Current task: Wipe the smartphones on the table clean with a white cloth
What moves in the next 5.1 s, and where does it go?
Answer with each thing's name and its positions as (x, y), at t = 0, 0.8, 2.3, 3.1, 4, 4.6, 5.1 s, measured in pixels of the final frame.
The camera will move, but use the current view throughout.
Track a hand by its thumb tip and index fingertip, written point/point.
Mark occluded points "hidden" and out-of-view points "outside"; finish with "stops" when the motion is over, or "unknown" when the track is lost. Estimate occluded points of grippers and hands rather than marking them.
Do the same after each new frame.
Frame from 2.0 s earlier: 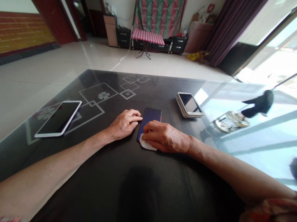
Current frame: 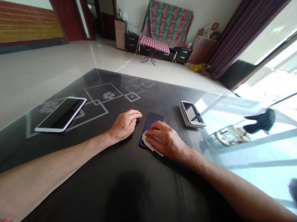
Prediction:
red smartphone with dark screen: (152, 128) (152, 128) (157, 133) (146, 125) (151, 125) (148, 120) (146, 118)
white cloth: (149, 142) (148, 116) (154, 115) (164, 121) (167, 125) stops
left hand: (135, 119)/(143, 118) (137, 122)/(145, 124) (161, 152)/(160, 123) (136, 131)/(145, 114) (147, 132)/(153, 119) (144, 126)/(147, 117) (140, 123)/(143, 116)
right hand: (148, 138)/(145, 137) (148, 113)/(148, 114) (156, 111)/(156, 112) (158, 115)/(154, 116) (172, 119)/(167, 116) stops

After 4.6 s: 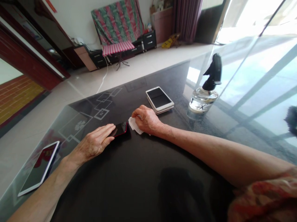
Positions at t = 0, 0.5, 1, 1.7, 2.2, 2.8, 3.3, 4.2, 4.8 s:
red smartphone with dark screen: (116, 131) (114, 130) (116, 129) (118, 135) (116, 135) (116, 135) (115, 138) (117, 138) (108, 131)
white cloth: (135, 126) (134, 126) (133, 126) (134, 127) (133, 132) (133, 135) (132, 127) (131, 127) (122, 129)
left hand: (112, 138)/(116, 127) (109, 138)/(112, 128) (119, 137)/(118, 121) (116, 142)/(122, 125) (116, 142)/(122, 124) (115, 142)/(122, 125) (117, 147)/(127, 126) (115, 147)/(124, 126) (108, 141)/(115, 118)
right hand: (138, 117)/(133, 118) (135, 117)/(131, 118) (133, 123)/(130, 119) (135, 123)/(132, 124) (132, 127)/(134, 131) (130, 129)/(133, 134) (133, 120)/(129, 121) (134, 119)/(131, 119) (123, 120)/(118, 120)

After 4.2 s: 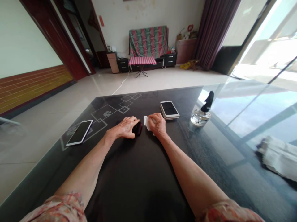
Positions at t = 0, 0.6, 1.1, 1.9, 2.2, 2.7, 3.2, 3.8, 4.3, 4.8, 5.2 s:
red smartphone with dark screen: (135, 128) (133, 120) (133, 121) (132, 130) (133, 120) (133, 117) (133, 118) (130, 119) (133, 120) (127, 115) (125, 120)
white cloth: (147, 123) (143, 121) (143, 122) (145, 136) (143, 123) (143, 115) (142, 117) (140, 120) (143, 119) (141, 119) (143, 117)
left hand: (133, 133)/(140, 122) (131, 127)/(139, 114) (132, 127)/(140, 114) (136, 139)/(142, 118) (136, 127)/(141, 107) (136, 125)/(140, 104) (135, 126)/(140, 107) (134, 126)/(138, 106) (135, 127)/(139, 108) (132, 122)/(133, 104) (120, 115)/(123, 102)
right hand: (150, 118)/(148, 118) (145, 116)/(142, 115) (144, 117)/(141, 116) (147, 127)/(141, 125) (146, 113)/(140, 111) (144, 107)/(139, 106) (143, 109)/(137, 108) (141, 111)/(136, 110) (143, 110)/(137, 110) (141, 110)/(136, 111) (144, 108)/(140, 108)

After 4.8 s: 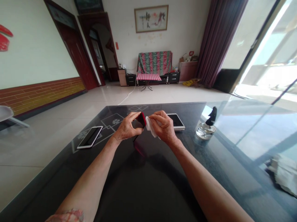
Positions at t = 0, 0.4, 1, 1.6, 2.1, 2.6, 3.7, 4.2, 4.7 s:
red smartphone with dark screen: (138, 122) (136, 127) (142, 134) (132, 120) (132, 120) (133, 123) (135, 129) stops
white cloth: (151, 126) (153, 125) (142, 127) (150, 132) (148, 132) (147, 132) (147, 142) stops
left hand: (142, 129)/(144, 113) (132, 122)/(136, 111) (136, 124)/(141, 119) (120, 115)/(125, 116) (120, 117)/(124, 119) (123, 117)/(126, 120) (126, 119)/(128, 121) stops
right hand: (152, 118)/(148, 119) (154, 117)/(151, 117) (145, 122)/(142, 121) (150, 123)/(148, 123) (148, 124)/(146, 123) (147, 125)/(145, 125) (146, 134)/(145, 134) stops

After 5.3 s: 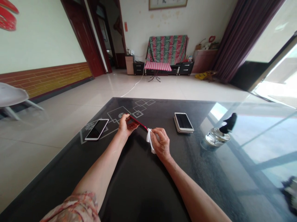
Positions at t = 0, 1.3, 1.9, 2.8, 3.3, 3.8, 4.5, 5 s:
red smartphone with dark screen: (139, 123) (141, 125) (138, 124) (142, 128) (147, 126) (147, 128) (175, 118) (185, 120)
white cloth: (150, 139) (151, 140) (151, 140) (152, 153) stops
left hand: (129, 116)/(132, 117) (132, 116)/(135, 118) (129, 115)/(133, 117) (135, 116)/(137, 119) (138, 121)/(137, 121) (140, 122)/(138, 121) (170, 116)/(171, 111) (180, 117)/(180, 113)
right hand: (153, 133)/(151, 132) (152, 133)/(151, 133) (153, 133)/(151, 133) (149, 133)/(146, 131) (158, 131)/(156, 129) (154, 137)/(155, 129) (179, 131)/(181, 123) (190, 130)/(191, 123)

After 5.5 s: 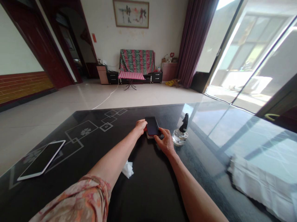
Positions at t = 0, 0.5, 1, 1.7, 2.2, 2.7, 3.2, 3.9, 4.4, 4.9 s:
white cloth: (128, 169) (128, 169) (128, 169) (119, 164) (115, 170) (100, 188) (100, 188) (100, 188) (100, 188) (112, 192)
white smartphone with black screen: (42, 159) (42, 159) (42, 159) (42, 159) (42, 159) (45, 157) (49, 155) (75, 154) (109, 150) (113, 152)
left hand: (149, 123)/(149, 119) (148, 120)/(147, 122) (116, 141)/(118, 136) (103, 161)/(108, 155) (82, 157)/(87, 149) (51, 164)/(38, 161) (53, 162)/(39, 157) (67, 168)/(67, 152) (108, 162)/(105, 148) (122, 162)/(110, 146)
right hand: (156, 136)/(158, 128) (156, 135)/(159, 128) (148, 140)/(147, 134) (117, 164)/(119, 158) (119, 163)/(121, 159) (110, 156)/(109, 147) (65, 149)/(62, 142) (93, 145)/(89, 144) (121, 148)/(121, 144) (119, 183)/(121, 162)

